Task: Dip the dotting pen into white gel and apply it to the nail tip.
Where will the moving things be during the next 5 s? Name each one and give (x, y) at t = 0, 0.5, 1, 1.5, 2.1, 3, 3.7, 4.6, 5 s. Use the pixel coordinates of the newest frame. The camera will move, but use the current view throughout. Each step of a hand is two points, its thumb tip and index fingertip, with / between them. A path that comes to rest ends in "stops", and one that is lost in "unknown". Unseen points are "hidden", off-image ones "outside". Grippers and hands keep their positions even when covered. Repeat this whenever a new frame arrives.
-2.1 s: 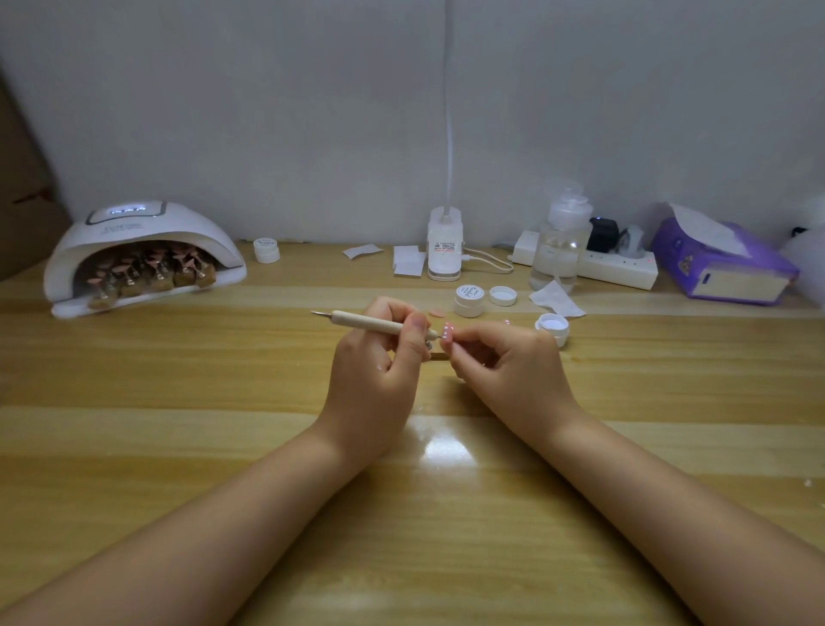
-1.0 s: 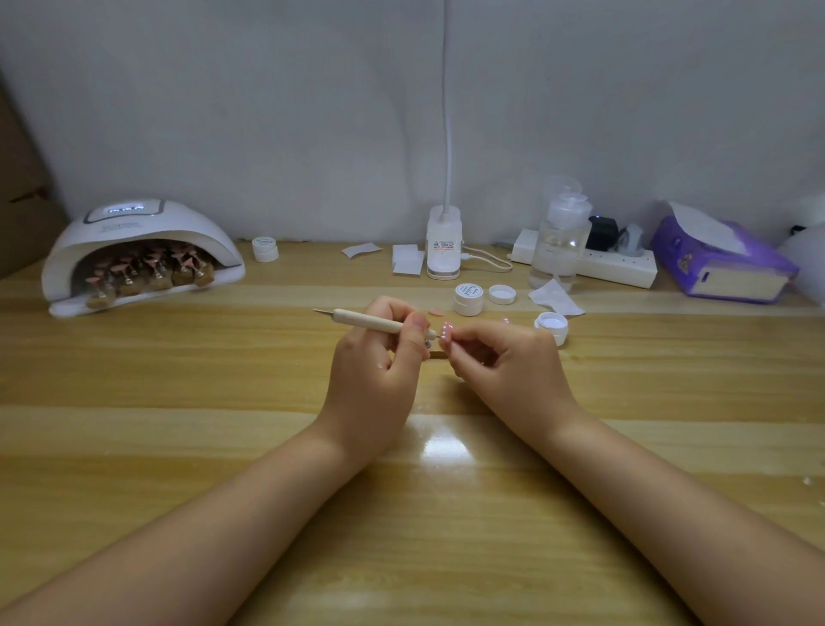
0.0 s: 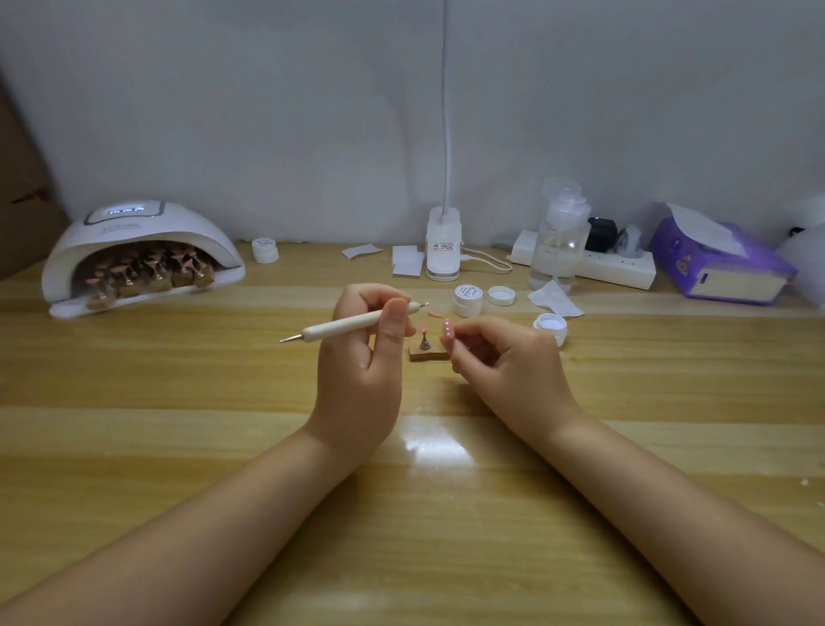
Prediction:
white dotting pen: (356, 323) (360, 323) (362, 324) (364, 325) (365, 326) (363, 319) (390, 327) (386, 323) (367, 306)
open white gel jar: (550, 328) (550, 328) (550, 328) (550, 328) (550, 328) (462, 343) (450, 351) stops
pink nail tip on metal stand: (449, 332) (470, 324) (463, 335) stops
left hand: (398, 295)/(408, 299) (401, 301)/(410, 307) (401, 304)/(409, 311) (404, 306)/(413, 311) (403, 306)/(415, 315) (407, 304)/(413, 328) (432, 324)/(432, 345) (428, 314)/(427, 342) (408, 293)/(417, 316)
right hand: (447, 337)/(440, 333) (470, 331)/(469, 334) (467, 334)/(465, 341) (471, 336)/(483, 360) (535, 341)/(556, 313) (458, 359)/(491, 338) (452, 371)/(477, 345) stops

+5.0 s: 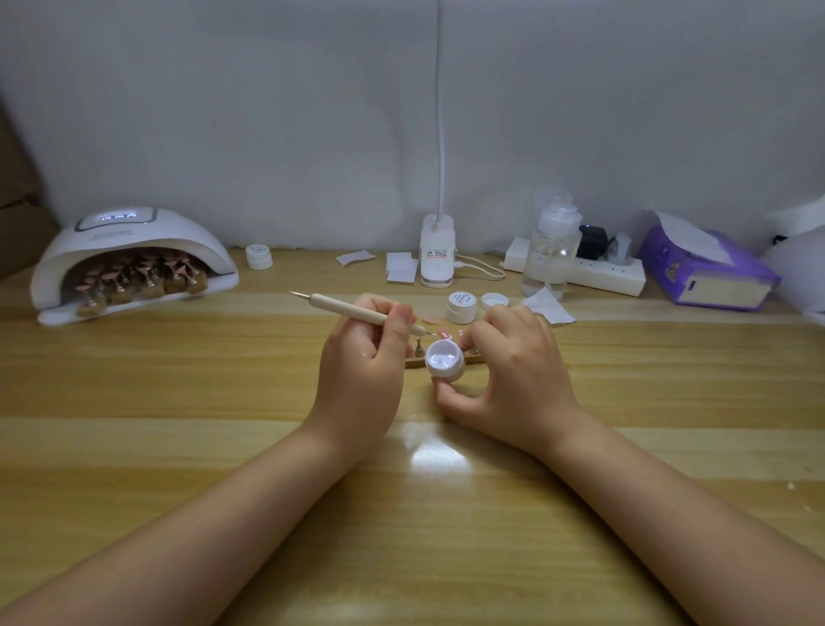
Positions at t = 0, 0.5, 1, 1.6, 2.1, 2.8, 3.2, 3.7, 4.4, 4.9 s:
white dotting pen: (362, 314) (369, 310) (372, 340) (349, 326) (354, 331) stops
open white gel jar: (445, 360) (444, 360) (446, 359) (542, 301) (537, 337) stops
left hand: (403, 301)/(412, 324) (419, 299)/(425, 310) (419, 331)/(427, 335) (396, 312)/(403, 317) (397, 319)/(405, 325) (398, 320)/(403, 326) (400, 324)/(407, 329) (403, 325)/(408, 331) (398, 321)/(404, 327) (401, 322)/(410, 330)
right hand: (446, 378)/(474, 356) (447, 379)/(477, 358) (444, 378)/(475, 358) (530, 308)/(559, 308) (524, 341)/(544, 340) (438, 349)/(441, 352) (441, 344)/(444, 356) (437, 343)/(440, 350) (451, 348)/(452, 356) (440, 350)/(441, 357)

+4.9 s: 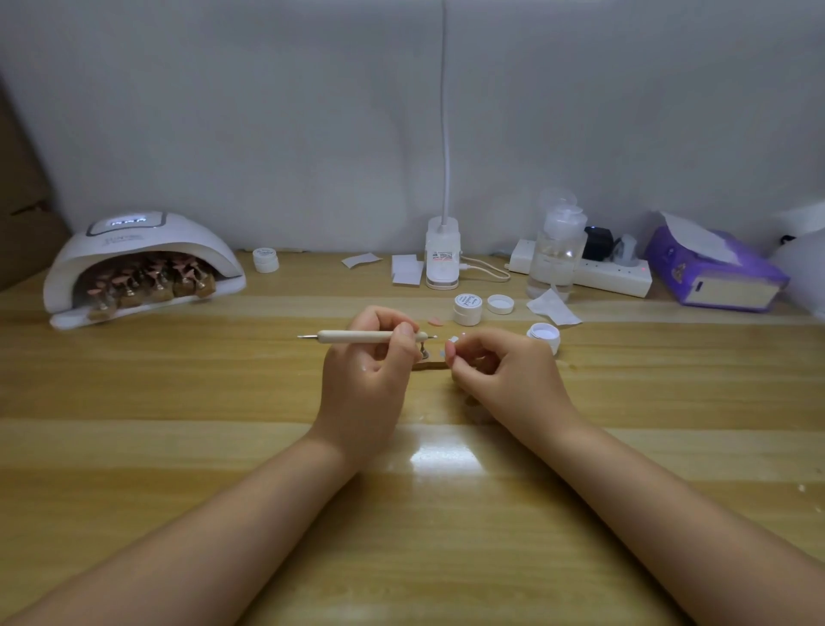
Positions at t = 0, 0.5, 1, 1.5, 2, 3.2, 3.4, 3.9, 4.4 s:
left hand: (408, 324)/(418, 332) (421, 329)/(431, 337) (421, 329)/(430, 339) (423, 329)/(429, 341) (420, 330)/(430, 340) (413, 310)/(425, 317) (415, 317)/(427, 327) (421, 327)/(432, 340) (421, 329)/(431, 341)

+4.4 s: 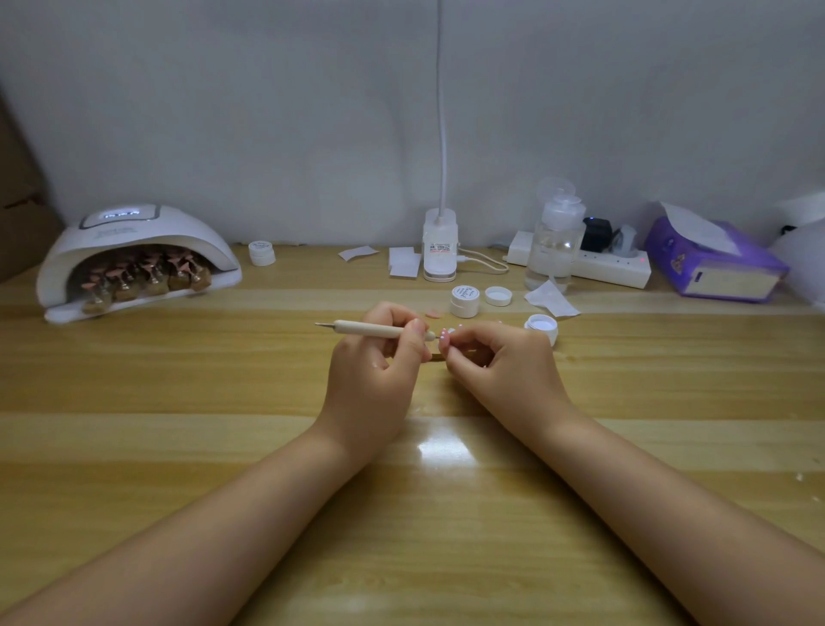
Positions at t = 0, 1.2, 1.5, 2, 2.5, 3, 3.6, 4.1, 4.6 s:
white dotting pen: (378, 330) (379, 330) (369, 327) (355, 314) (376, 333) stops
left hand: (417, 320)/(426, 332) (417, 319)/(425, 334) (412, 313)/(423, 326) (402, 298)/(416, 309) (417, 321)/(426, 336) stops

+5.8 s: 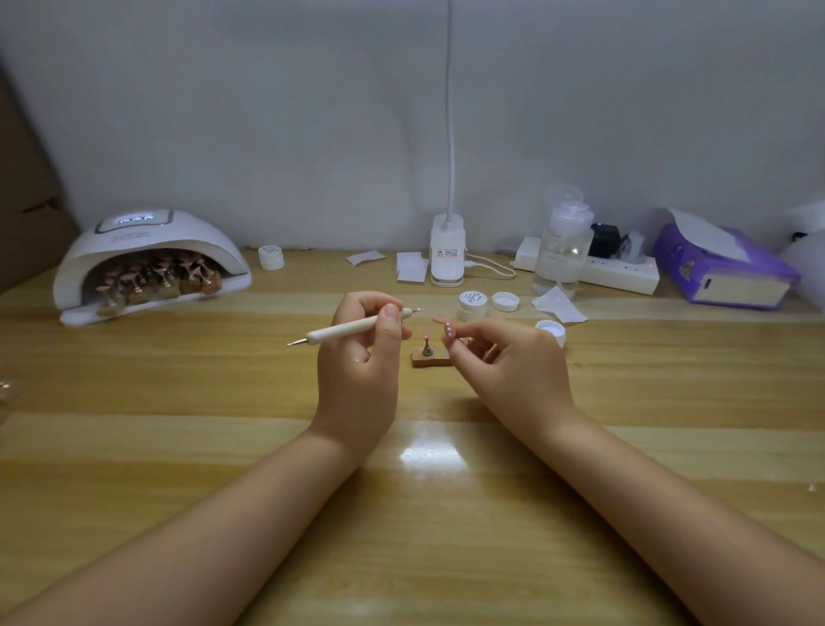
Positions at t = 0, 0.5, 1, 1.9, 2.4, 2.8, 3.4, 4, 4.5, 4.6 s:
white dotting pen: (355, 327) (370, 334) (368, 331) (369, 332) (357, 326) (381, 333) (390, 333) (374, 321) (359, 288) (359, 286)
open white gel jar: (550, 333) (550, 333) (550, 333) (550, 336) (487, 336) (458, 364) stops
left hand: (390, 302)/(403, 307) (407, 313)/(418, 322) (404, 313)/(414, 318) (405, 313)/(414, 319) (398, 306)/(407, 323) (420, 326)/(423, 348) (425, 330)/(425, 356) (415, 311)/(423, 332) (392, 265)/(414, 299) (389, 264)/(412, 299)
right hand: (448, 335)/(441, 336) (450, 342)/(446, 352) (451, 351)/(462, 367) (535, 341)/(555, 332) (472, 356)/(500, 340) (450, 382)/(473, 365) stops

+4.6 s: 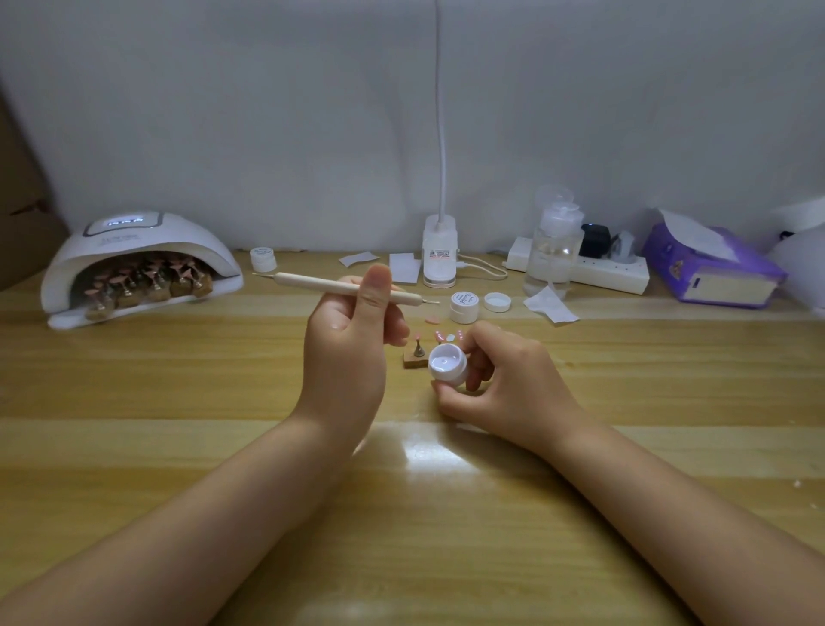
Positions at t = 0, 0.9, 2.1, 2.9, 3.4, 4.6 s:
white dotting pen: (347, 288) (362, 341) (344, 322) stops
open white gel jar: (447, 364) (446, 364) (548, 327) hidden hidden (561, 334)
wooden nail stand base: (418, 360) (418, 360) (418, 360) (458, 359) (473, 357) (519, 352)
pink nail tip on metal stand: (460, 334) (460, 334) (460, 334) (460, 334) (477, 340) (477, 333)
pink nail tip on metal stand: (440, 337) (440, 337) (440, 337) (440, 337) (456, 341) (455, 333)
pink nail tip on metal stand: (419, 347) (419, 347) (419, 347) (419, 347) (436, 345) (420, 363)
left hand: (377, 266)/(401, 301) (407, 337)/(416, 338) (371, 302)/(389, 328) (377, 304)/(396, 332) stops
right hand: (440, 383)/(465, 365) (439, 382)/(464, 365) (535, 328)/(557, 332) (491, 353)/(504, 327) (503, 345)/(509, 320) (428, 354)/(424, 354)

